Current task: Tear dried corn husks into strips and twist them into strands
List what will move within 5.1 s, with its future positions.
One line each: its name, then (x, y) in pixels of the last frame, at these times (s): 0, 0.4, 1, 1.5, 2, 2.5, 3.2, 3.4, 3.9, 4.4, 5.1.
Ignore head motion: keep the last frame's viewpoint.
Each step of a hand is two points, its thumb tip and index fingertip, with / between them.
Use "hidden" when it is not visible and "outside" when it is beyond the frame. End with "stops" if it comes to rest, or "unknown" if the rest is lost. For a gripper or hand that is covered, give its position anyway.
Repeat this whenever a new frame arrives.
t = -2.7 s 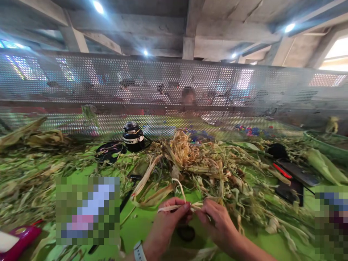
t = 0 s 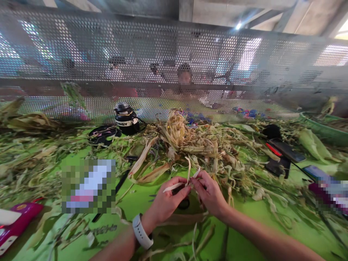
left hand: (191, 188)/(192, 187) (189, 185)/(188, 184) (190, 185)/(187, 183) (189, 186)/(187, 184) (185, 183)/(186, 180) (188, 190)/(191, 187) (190, 185)/(187, 179) (190, 186)/(186, 179) (187, 183)/(187, 183) (186, 181)/(187, 184) (186, 180)/(184, 178)
right hand: (192, 180)/(193, 184) (190, 183)/(191, 188) (220, 153)/(218, 161) (201, 170)/(201, 176) (201, 183)/(192, 178) (197, 189)/(189, 188) (192, 180)/(194, 186) (192, 181)/(193, 187) (192, 183)/(191, 187) (192, 182)/(193, 185) (190, 188)/(191, 181)

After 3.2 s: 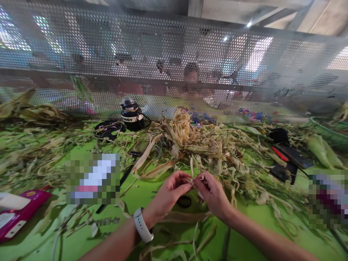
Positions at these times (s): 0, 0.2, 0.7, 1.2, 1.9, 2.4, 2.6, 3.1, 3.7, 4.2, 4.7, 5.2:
left hand: (193, 184)/(191, 178) (193, 185)/(190, 178) (191, 182)/(190, 182) (190, 180)/(190, 182) (190, 179)/(188, 177) (188, 177)/(186, 171) (189, 177)/(188, 171) (192, 187)/(193, 186) (194, 188)/(195, 189) (197, 191)/(195, 189) (193, 183)/(193, 180) (193, 185)/(188, 182)
right hand: (196, 180)/(197, 185) (195, 181)/(196, 186) (195, 183)/(194, 186) (196, 181)/(196, 185) (193, 187)/(194, 181) (192, 189)/(188, 182) (192, 189)/(188, 184) (196, 188)/(193, 186) (196, 180)/(196, 183) (197, 178)/(197, 182) (201, 178)/(202, 169) (197, 185)/(191, 181)

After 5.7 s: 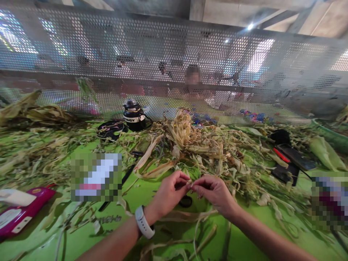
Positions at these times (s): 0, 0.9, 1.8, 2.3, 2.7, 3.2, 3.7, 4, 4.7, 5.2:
thin pale corn husk strand: (190, 184) (191, 185) (191, 182) (189, 182) (198, 198) (196, 189) (195, 189) (193, 190) (191, 181) (191, 177)
left hand: (194, 186)/(191, 181) (189, 190)/(192, 183) (186, 190)/(190, 193) (187, 190)/(192, 188) (202, 205)/(202, 207) (201, 195)/(195, 198) (201, 194)/(195, 202) (204, 199)/(197, 208) (195, 186)/(191, 189) (191, 179)/(193, 174)
right hand: (192, 187)/(193, 188) (192, 187)/(196, 178) (192, 185)/(195, 180) (194, 184)/(195, 185) (198, 177)/(199, 180) (199, 176)/(201, 187) (198, 177)/(201, 185) (193, 189)/(190, 181) (198, 178)/(204, 190) (197, 185)/(200, 193)

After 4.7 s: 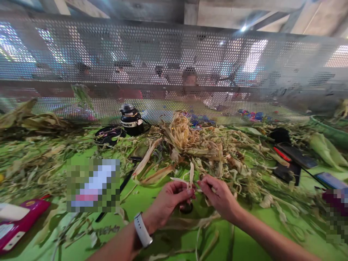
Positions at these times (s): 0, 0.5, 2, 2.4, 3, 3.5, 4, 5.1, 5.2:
thin pale corn husk strand: (191, 186) (190, 182) (194, 198) (188, 202) (193, 195) (198, 203) (195, 200) (190, 182) (190, 182)
left hand: (195, 191)/(191, 194) (191, 184)/(192, 178) (199, 202)/(192, 190) (200, 218)/(187, 175) (200, 200)/(199, 198) (205, 210)/(199, 214) (202, 206)/(197, 213) (193, 184)/(194, 179) (192, 183)/(193, 179)
right hand: (198, 183)/(205, 195) (197, 190)/(200, 198) (207, 184)/(206, 181) (190, 205)/(192, 204) (195, 190)/(197, 193) (199, 181)/(197, 188) (198, 181)/(204, 190) (188, 202)/(192, 211) (188, 202)/(192, 213)

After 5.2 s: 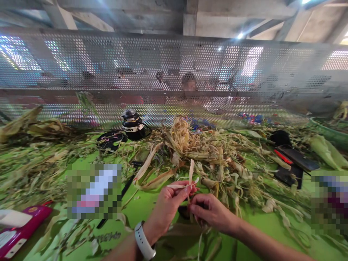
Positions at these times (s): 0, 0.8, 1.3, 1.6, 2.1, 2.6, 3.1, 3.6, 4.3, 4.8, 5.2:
thin pale corn husk strand: (190, 186) (198, 204) (196, 206) (196, 207) (196, 199) (199, 202) (199, 203) (196, 195) (192, 188) (190, 190) (188, 182)
left hand: (193, 187)/(193, 183) (206, 211)/(198, 227) (198, 197)/(200, 208) (199, 199)/(201, 208) (200, 204)/(200, 210) (204, 207)/(204, 213) (201, 203)/(202, 209) (195, 193)/(196, 203) (193, 189)/(194, 193) (194, 188)/(191, 188) (190, 186)/(188, 181)
right hand: (189, 206)/(193, 218) (198, 193)/(192, 198) (201, 184)/(206, 201) (200, 185)/(209, 199) (200, 195)/(208, 207) (199, 197)/(207, 210) (200, 191)/(208, 202) (200, 187)/(204, 200) (193, 205)/(203, 214) (194, 200)/(201, 215) (201, 185)/(200, 194)

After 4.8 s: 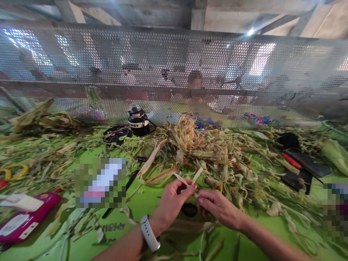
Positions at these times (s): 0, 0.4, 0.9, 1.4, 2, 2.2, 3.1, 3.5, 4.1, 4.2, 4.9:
thin pale corn husk strand: (194, 188) (192, 180) (193, 184) (192, 185) (196, 191) (196, 193) (199, 197) (202, 205) (206, 210) (207, 213) (204, 205)
left hand: (198, 186)/(195, 186) (194, 183)/(192, 178) (198, 188)/(194, 181) (196, 184)/(195, 180) (202, 195)/(201, 193) (204, 198)/(201, 200) (209, 205)/(206, 210) (213, 218)/(203, 225) (215, 216)/(203, 228) (215, 220)/(204, 233) (209, 210)/(205, 218)
right hand: (197, 198)/(204, 213) (205, 184)/(203, 192) (193, 199)/(194, 205) (193, 207)/(197, 217) (203, 189)/(204, 197) (203, 190)/(205, 198) (202, 191)/(197, 195) (197, 207)/(193, 194) (198, 197)/(196, 201) (199, 195)/(197, 199) (202, 185)/(213, 202)

